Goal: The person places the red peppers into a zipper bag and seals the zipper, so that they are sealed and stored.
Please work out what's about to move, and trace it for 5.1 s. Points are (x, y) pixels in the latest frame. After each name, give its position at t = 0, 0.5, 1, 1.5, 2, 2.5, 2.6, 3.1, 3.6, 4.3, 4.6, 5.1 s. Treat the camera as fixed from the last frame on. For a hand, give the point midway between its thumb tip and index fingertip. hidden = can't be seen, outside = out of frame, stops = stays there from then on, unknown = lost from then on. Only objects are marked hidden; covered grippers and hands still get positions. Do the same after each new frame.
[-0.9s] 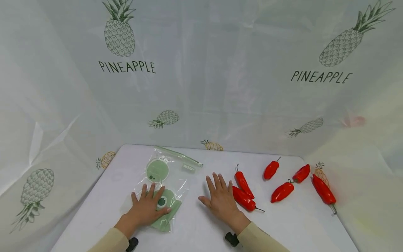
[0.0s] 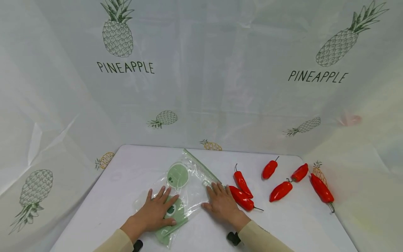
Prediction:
clear zipper bag with green dinosaur print: (178, 196) (178, 189) (179, 189) (175, 190) (173, 191) (172, 191) stops
left hand: (177, 212) (165, 203) (168, 197) (178, 203) (176, 204) (179, 205) (180, 205) (201, 193) (213, 189) (205, 187) stops
right hand: (205, 199) (204, 212) (196, 228) (191, 232) (192, 234) (200, 220) (203, 216) (226, 200) (239, 194) (239, 196) (240, 198) (241, 201)

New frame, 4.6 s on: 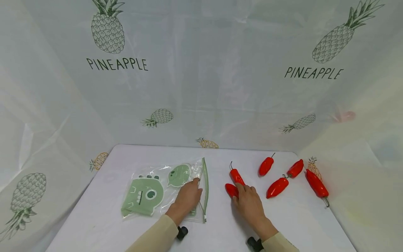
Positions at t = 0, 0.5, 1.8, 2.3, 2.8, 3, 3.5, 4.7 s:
clear zipper bag with green dinosaur print: (167, 191) (166, 191) (170, 188) (169, 188) (169, 187) (169, 187) (170, 189) (175, 192)
red pepper: (236, 195) (236, 196) (238, 200) (237, 200) (237, 199) (237, 196) (234, 187) (216, 183)
left hand: (200, 187) (199, 185) (202, 185) (201, 183) (200, 184) (200, 184) (201, 186) (208, 192)
right hand: (237, 196) (238, 198) (236, 199) (236, 199) (237, 198) (237, 195) (234, 184) (217, 177)

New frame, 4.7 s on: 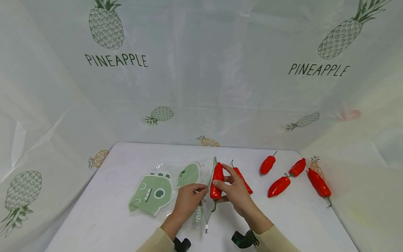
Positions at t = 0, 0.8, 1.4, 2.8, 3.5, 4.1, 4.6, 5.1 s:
left hand: (209, 192) (210, 187) (212, 188) (205, 181) (206, 182) (205, 184) stops
right hand: (218, 176) (213, 181) (210, 182) (212, 180) (217, 179) (242, 169) (248, 165) (244, 167)

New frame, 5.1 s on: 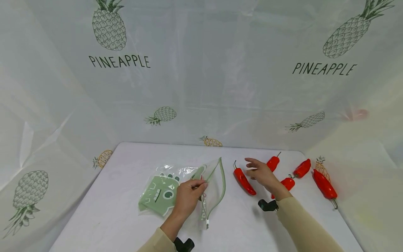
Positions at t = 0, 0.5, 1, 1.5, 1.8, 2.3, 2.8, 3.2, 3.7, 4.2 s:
red pepper: (244, 182) (243, 182) (241, 183) (238, 183) (238, 181) (238, 177) (238, 177) (238, 178) (235, 179) (224, 186)
right hand: (247, 168) (243, 173) (240, 175) (239, 174) (239, 173) (242, 169) (242, 168) (242, 169) (239, 169) (228, 174)

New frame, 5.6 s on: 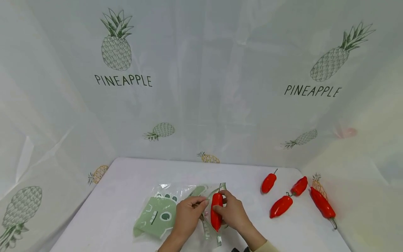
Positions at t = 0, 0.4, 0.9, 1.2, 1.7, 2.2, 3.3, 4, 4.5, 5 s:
red pepper: (217, 211) (213, 211) (208, 207) (202, 204) stops
red pepper: (281, 206) (281, 206) (281, 206) (281, 206) (281, 206) (281, 206) (281, 205) (275, 206) (261, 204) (247, 202)
right hand: (216, 203) (212, 201) (214, 201) (215, 201) (230, 193) (268, 190) (290, 202) (281, 202) (264, 197) (250, 194)

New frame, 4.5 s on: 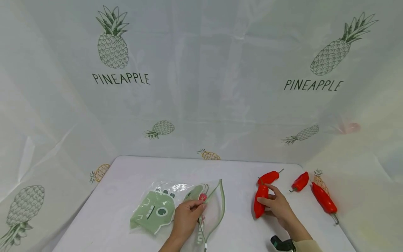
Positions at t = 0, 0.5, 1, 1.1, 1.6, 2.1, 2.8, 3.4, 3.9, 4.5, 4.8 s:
red pepper: (261, 201) (247, 199) (237, 197) (237, 197) (235, 197) (233, 204) (224, 208) (217, 202) (216, 204) (215, 204) (209, 206)
left hand: (207, 207) (207, 206) (207, 203) (206, 202) (207, 200) (209, 199) (212, 201) (212, 203) (209, 198) stops
right hand: (265, 194) (250, 191) (241, 189) (241, 189) (238, 187) (235, 194) (224, 198) (219, 193) stops

